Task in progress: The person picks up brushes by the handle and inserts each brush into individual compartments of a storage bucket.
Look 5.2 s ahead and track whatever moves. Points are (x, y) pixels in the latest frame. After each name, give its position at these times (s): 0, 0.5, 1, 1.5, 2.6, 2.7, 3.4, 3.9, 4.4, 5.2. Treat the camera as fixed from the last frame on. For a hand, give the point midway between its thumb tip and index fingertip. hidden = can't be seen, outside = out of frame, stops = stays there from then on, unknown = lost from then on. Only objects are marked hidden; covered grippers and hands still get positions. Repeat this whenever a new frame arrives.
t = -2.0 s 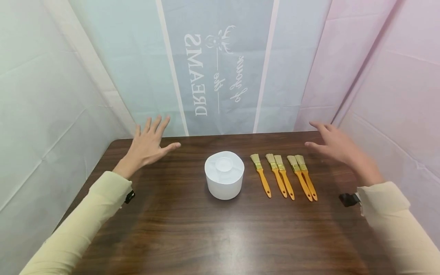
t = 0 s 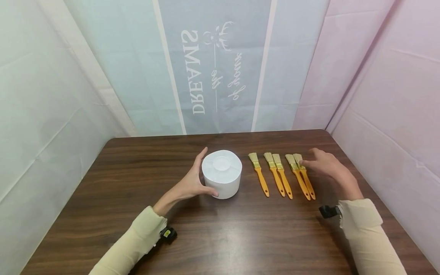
orange-handled paintbrush: (305, 175) (305, 175) (305, 175) (306, 174) (303, 167) (302, 166) (294, 164) (287, 161) (281, 159) (273, 159)
right hand: (312, 158) (307, 163) (307, 166) (307, 165) (304, 156) (304, 155) (295, 150) (288, 148) (281, 146) (275, 145)

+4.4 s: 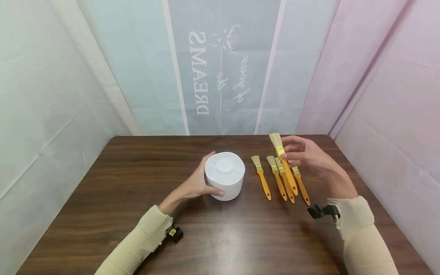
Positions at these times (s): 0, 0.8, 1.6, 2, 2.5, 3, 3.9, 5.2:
orange-handled paintbrush: (285, 163) (277, 162) (269, 160) (263, 159) (261, 160) (254, 158) (252, 149) (248, 149)
right hand: (285, 149) (279, 148) (271, 146) (265, 145) (263, 145) (259, 142) (262, 135) (255, 138)

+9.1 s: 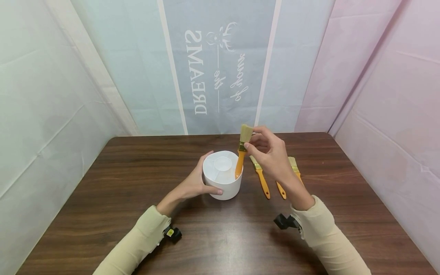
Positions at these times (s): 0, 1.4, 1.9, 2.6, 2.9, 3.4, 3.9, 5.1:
orange-handled paintbrush: (243, 152) (240, 156) (239, 158) (238, 159) (239, 160) (238, 161) (238, 163) (237, 166)
right hand: (249, 139) (246, 143) (245, 145) (244, 147) (244, 148) (244, 150) (243, 151) (242, 156)

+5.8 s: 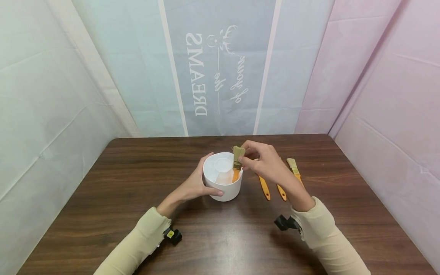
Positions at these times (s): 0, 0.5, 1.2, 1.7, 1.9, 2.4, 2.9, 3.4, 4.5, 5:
orange-handled paintbrush: (236, 170) (235, 170) (237, 172) (236, 172) (236, 173) (236, 172) (228, 175) stops
right hand: (242, 159) (242, 160) (242, 163) (243, 164) (245, 165) (243, 165) (252, 154) (270, 150) (298, 157) (304, 162)

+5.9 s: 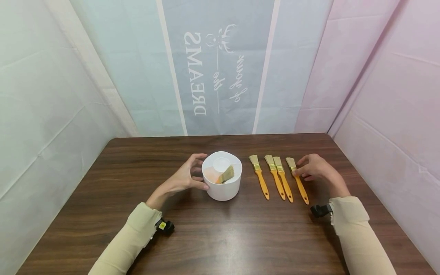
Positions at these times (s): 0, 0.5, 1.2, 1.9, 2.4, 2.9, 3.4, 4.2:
orange-handled paintbrush: (298, 179) (298, 179) (300, 178) (301, 177) (301, 175) (298, 172) (293, 169) (286, 166)
right hand: (300, 171) (300, 171) (300, 171) (301, 168) (301, 165) (299, 162) (295, 159) (288, 154)

